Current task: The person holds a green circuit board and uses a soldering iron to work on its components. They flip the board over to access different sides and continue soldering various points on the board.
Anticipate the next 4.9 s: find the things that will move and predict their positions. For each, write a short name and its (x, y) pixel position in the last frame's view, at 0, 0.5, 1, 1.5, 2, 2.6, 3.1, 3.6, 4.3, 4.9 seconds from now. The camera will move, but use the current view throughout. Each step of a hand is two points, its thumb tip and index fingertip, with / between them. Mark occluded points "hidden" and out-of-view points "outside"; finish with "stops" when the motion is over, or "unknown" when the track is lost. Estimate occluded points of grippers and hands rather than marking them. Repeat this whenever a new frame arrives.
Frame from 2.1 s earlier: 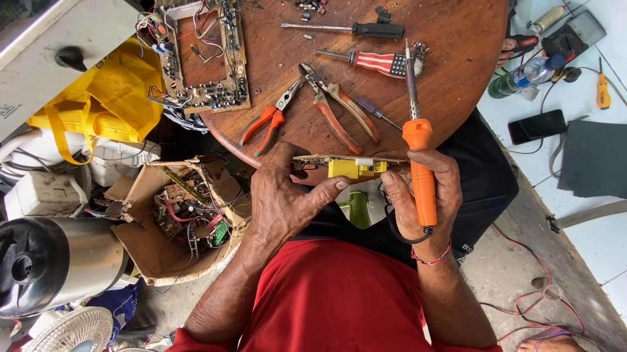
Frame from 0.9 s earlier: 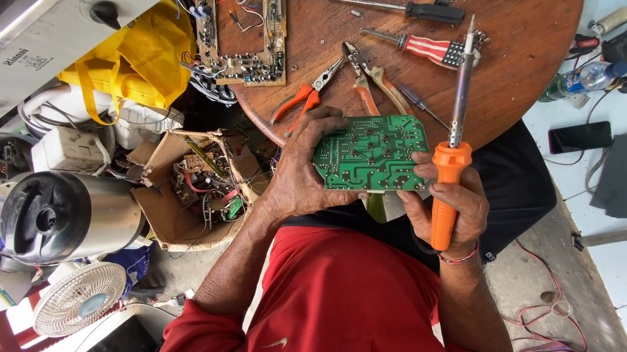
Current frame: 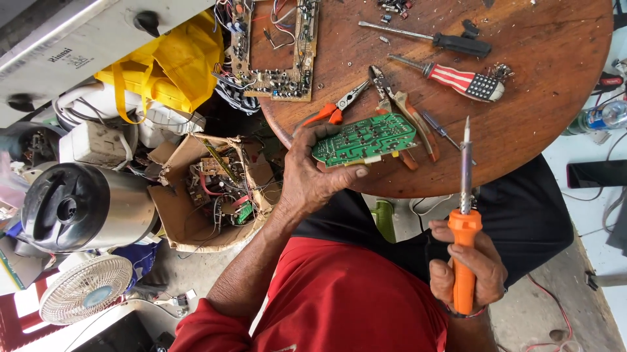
green circuit board: (364, 140) (361, 141) (351, 132) (344, 121) (355, 127) (354, 127) (352, 131) stops
orange-handled soldering iron: (464, 227) (457, 236) (434, 249) (431, 256) (445, 262) (429, 255) (427, 251) (426, 249) (432, 256) (432, 256)
left hand: (361, 171)/(336, 129) (360, 165)/(334, 132) (354, 166)/(314, 123) (346, 158)/(303, 117) (356, 159)/(324, 117) (352, 154)/(324, 121) (352, 165)/(314, 125) (350, 164)/(315, 131) (360, 177)/(325, 119) (352, 162)/(327, 129)
right hand: (447, 256)/(456, 249) (441, 260)/(448, 258) (439, 285)/(441, 269) (428, 288)/(436, 273) (439, 288)/(460, 280) (422, 278)/(488, 288) (426, 278)/(484, 282) (429, 281)/(471, 273) (441, 290)/(493, 286) (436, 286)/(478, 275)

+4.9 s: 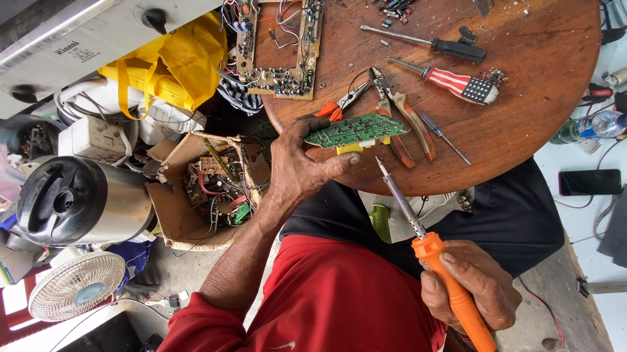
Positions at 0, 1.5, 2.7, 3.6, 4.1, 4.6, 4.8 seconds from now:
orange-handled soldering iron: (428, 248) (421, 240) (412, 204) (416, 205) (416, 203) (417, 200) (424, 206)
left hand: (352, 156)/(329, 126) (352, 167)/(320, 126) (360, 163)/(337, 124) (357, 164)/(335, 128) (357, 162)/(335, 126) (357, 162)/(335, 126) (350, 173)/(335, 124)
right hand: (431, 278)/(471, 265) (421, 272)/(474, 264) (417, 215)/(424, 204) (426, 217)/(429, 204) (424, 215)/(427, 203) (429, 212)/(429, 201) (433, 218)/(441, 211)

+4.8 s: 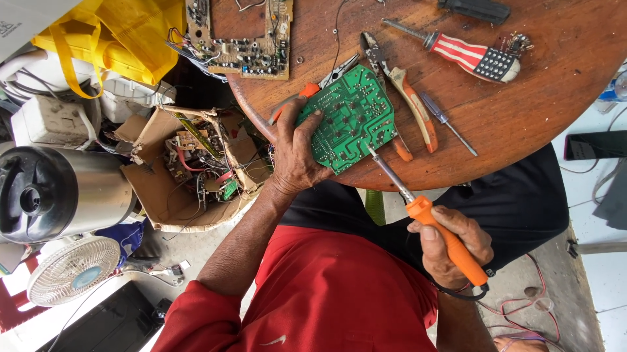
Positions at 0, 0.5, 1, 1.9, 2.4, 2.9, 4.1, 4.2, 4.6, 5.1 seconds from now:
orange-handled soldering iron: (420, 208) (405, 211) (396, 214) (399, 212) (407, 208) (427, 187) (399, 214) (405, 218) (468, 239) (460, 244)
left hand: (337, 172)/(316, 112) (339, 170)/(317, 113) (343, 167)/(317, 112) (347, 154)/(321, 111) (348, 153)/(320, 110) (349, 152)/(320, 109) (350, 152)/(317, 108) (342, 167)/(318, 109) (349, 152)/(311, 102) (341, 139)/(315, 106)
right hand: (430, 224)/(438, 214) (406, 231)/(424, 219) (392, 228)/(403, 220) (394, 228)/(404, 219) (414, 225)/(420, 212) (442, 197)/(438, 188) (401, 230)/(423, 220) (409, 237)/(419, 226) (476, 264)/(486, 248) (468, 270)/(478, 254)

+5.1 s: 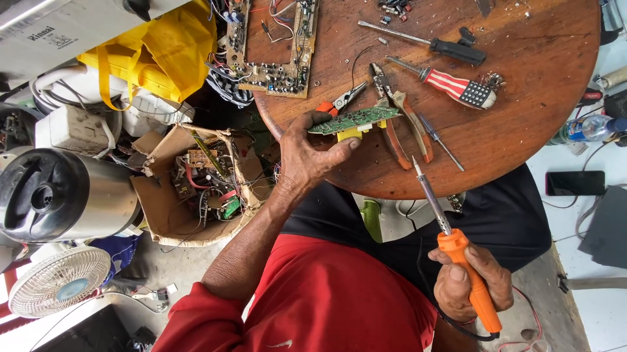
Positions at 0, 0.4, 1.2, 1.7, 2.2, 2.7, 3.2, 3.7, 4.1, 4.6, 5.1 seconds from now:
green circuit board: (355, 122) (358, 125) (364, 131) (365, 138) (366, 141) (361, 134) (358, 128) stops
orange-handled soldering iron: (453, 243) (450, 247) (429, 239) (443, 252) (456, 257) (445, 258) (406, 237) (398, 222) (396, 219) (395, 219) (388, 220)
left hand: (351, 142)/(329, 117) (362, 150)/(332, 117) (357, 182)/(336, 120) (370, 168)/(337, 125) (366, 162)/(337, 131) (364, 170)/(334, 122) (356, 156)/(332, 129) (360, 165)/(334, 128) stops
right hand: (461, 266)/(469, 253) (459, 273)/(466, 256) (434, 260)/(447, 248) (451, 277)/(463, 262) (466, 283)/(474, 265) (453, 284)/(465, 267) (405, 255)/(419, 245) (400, 241)/(426, 233) (397, 236)/(410, 226) (395, 235)/(408, 224) (385, 237)/(397, 229)

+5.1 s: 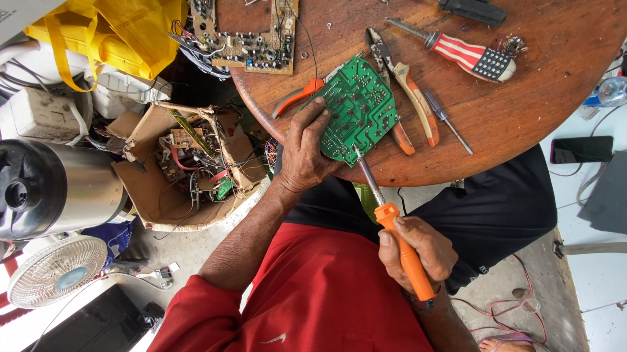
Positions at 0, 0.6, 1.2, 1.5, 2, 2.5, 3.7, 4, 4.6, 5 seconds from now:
green circuit board: (353, 110) (352, 110) (352, 110) (352, 110) (354, 109) (354, 110) (369, 146) (373, 153) (365, 140) (364, 143)
orange-handled soldering iron: (388, 215) (386, 217) (391, 220) (388, 218) (379, 218) (378, 218) (454, 141) (447, 152) (422, 156) (418, 167)
left hand: (355, 147)/(326, 113) (357, 150)/(327, 113) (357, 149)/(327, 115) (356, 147)/(327, 114) (358, 151)/(327, 114) (359, 151)/(327, 113) (358, 171)/(342, 113) (359, 175)/(342, 102) (338, 145)/(322, 119) (332, 164)/(330, 136)
right hand: (384, 235)/(398, 225) (382, 235)/(396, 227) (388, 239)/(402, 230) (386, 237)/(401, 227) (375, 234)/(386, 226) (373, 235)/(382, 226) (412, 176)/(444, 157) (421, 177)/(442, 167) (400, 167)/(411, 165) (397, 178)/(406, 178)

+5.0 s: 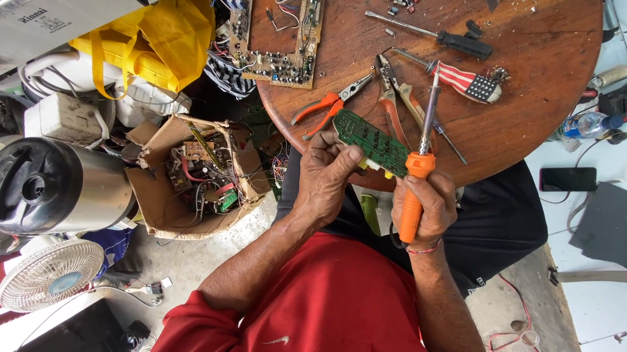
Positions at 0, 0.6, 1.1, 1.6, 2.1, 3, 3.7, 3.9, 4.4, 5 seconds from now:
green circuit board: (373, 144) (382, 151) (384, 143) (366, 147) (366, 144) (371, 145) (367, 136) (368, 136) (368, 132) (369, 122)
orange-handled soldering iron: (420, 165) (441, 164) (412, 186) (404, 238) (397, 230) (406, 233) (393, 244) (391, 243) (402, 236) (398, 226)
left hand: (346, 160)/(344, 139) (372, 162)/(361, 144) (366, 152)/(375, 138) (334, 148)/(345, 124) (335, 152)/(333, 123) (337, 150)/(343, 123) (334, 149)/(343, 112) (335, 148)/(346, 115) (336, 146)/(344, 111) (339, 138)/(341, 104)
right hand: (402, 175)/(409, 174) (417, 176)/(432, 177) (395, 193)/(400, 199) (397, 278)/(406, 257) (396, 260)/(414, 243) (396, 264)/(415, 250) (394, 272)/(405, 258) (393, 271)/(404, 256) (411, 264)/(417, 244) (399, 253)/(411, 237)

